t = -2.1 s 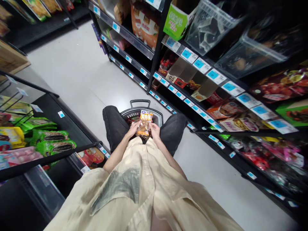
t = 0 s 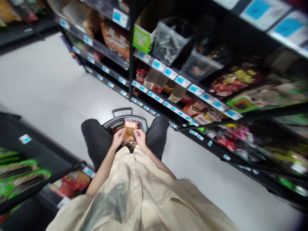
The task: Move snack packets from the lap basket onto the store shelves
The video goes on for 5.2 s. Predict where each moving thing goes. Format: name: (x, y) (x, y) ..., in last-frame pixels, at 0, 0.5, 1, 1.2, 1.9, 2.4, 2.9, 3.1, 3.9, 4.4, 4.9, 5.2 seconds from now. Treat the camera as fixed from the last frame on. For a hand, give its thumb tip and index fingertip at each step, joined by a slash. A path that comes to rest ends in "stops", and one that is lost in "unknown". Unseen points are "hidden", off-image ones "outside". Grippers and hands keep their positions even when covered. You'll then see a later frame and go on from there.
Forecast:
orange and clear snack packet: (130, 131) (130, 131) (133, 134) (167, 119) (201, 108) (199, 107) (197, 107) stops
left hand: (126, 132)/(126, 129) (126, 132)/(126, 131) (129, 134)/(129, 131) (128, 132)/(129, 129) (128, 133)/(130, 131) (129, 133)/(130, 131) (130, 133)/(131, 132) (130, 133)/(131, 132) (126, 134)/(126, 132) (131, 139)/(130, 138) (133, 133)/(132, 130) (131, 136)/(131, 135)
right hand: (134, 130)/(134, 132) (134, 132)/(134, 130) (140, 135)/(138, 131) (165, 121)/(164, 118) (202, 110)/(203, 109) (198, 107)/(199, 108) (200, 107)/(201, 106) (200, 108)/(200, 107) (157, 123)/(156, 121) (157, 123)/(156, 121) (155, 124)/(155, 121) (140, 135)/(137, 127)

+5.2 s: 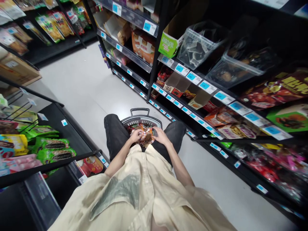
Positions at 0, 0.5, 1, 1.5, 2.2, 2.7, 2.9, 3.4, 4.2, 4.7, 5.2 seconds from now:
orange and clear snack packet: (144, 135) (137, 132) (145, 126) (143, 123) stops
left hand: (144, 135)/(144, 134) (136, 127)/(136, 124) (142, 132)/(142, 125) (143, 133)/(142, 127) (144, 133)/(143, 130) stops
right hand: (153, 136)/(152, 128) (137, 142)/(138, 134) (142, 134)/(145, 132) (144, 133)/(145, 132) (145, 131)/(147, 134) (146, 131)/(146, 133) (147, 130)/(146, 131) (147, 131)/(147, 132) (148, 130)/(146, 132) (148, 130)/(147, 132) (148, 130)/(148, 130)

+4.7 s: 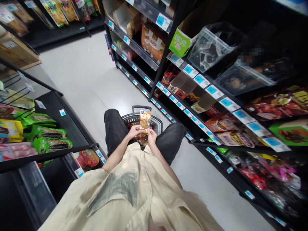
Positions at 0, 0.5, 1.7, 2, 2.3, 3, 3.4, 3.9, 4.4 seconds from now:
orange and clear snack packet: (145, 121) (145, 121) (143, 125) (140, 125) (141, 125) (143, 125) stops
left hand: (144, 132)/(144, 128) (144, 132)/(145, 127) (144, 130)/(145, 126) (139, 123)/(143, 124) (136, 122)/(144, 125) (140, 125)/(140, 124) (141, 126)/(140, 125) stops
right hand: (148, 128)/(147, 131) (148, 128)/(148, 128) (141, 133)/(140, 132) (147, 129)/(147, 128) (146, 129)/(145, 129) (149, 129)/(148, 129) stops

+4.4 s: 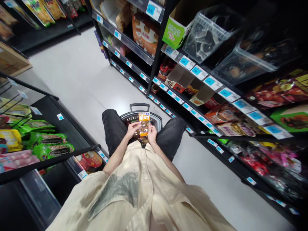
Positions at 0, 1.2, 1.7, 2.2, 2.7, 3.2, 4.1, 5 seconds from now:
orange and clear snack packet: (144, 124) (144, 124) (143, 124) (143, 125) (144, 124) (143, 124) (143, 124) (151, 128)
left hand: (141, 126)/(141, 124) (141, 126)/(141, 123) (141, 126)/(140, 123) (142, 127)/(140, 125) (142, 126)/(140, 124) (140, 125)/(140, 124) (140, 125)/(140, 124) (144, 131)/(143, 129)
right hand: (150, 126)/(148, 128) (150, 126)/(148, 128) (149, 126)/(147, 127) (149, 126)/(148, 128) (149, 126)/(148, 128) (148, 126)/(147, 127) (148, 126)/(147, 126) (158, 132)/(156, 133)

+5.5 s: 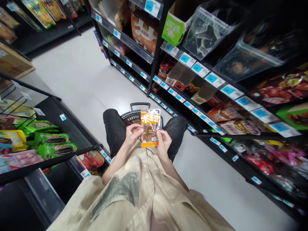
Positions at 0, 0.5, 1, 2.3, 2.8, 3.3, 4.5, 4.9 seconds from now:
orange and clear snack packet: (150, 128) (145, 122) (152, 131) (235, 112) (227, 112) stops
left hand: (143, 130)/(142, 128) (143, 130)/(148, 126) (145, 135)/(149, 134) unknown
right hand: (158, 132)/(156, 132) (146, 136)/(143, 133) unknown

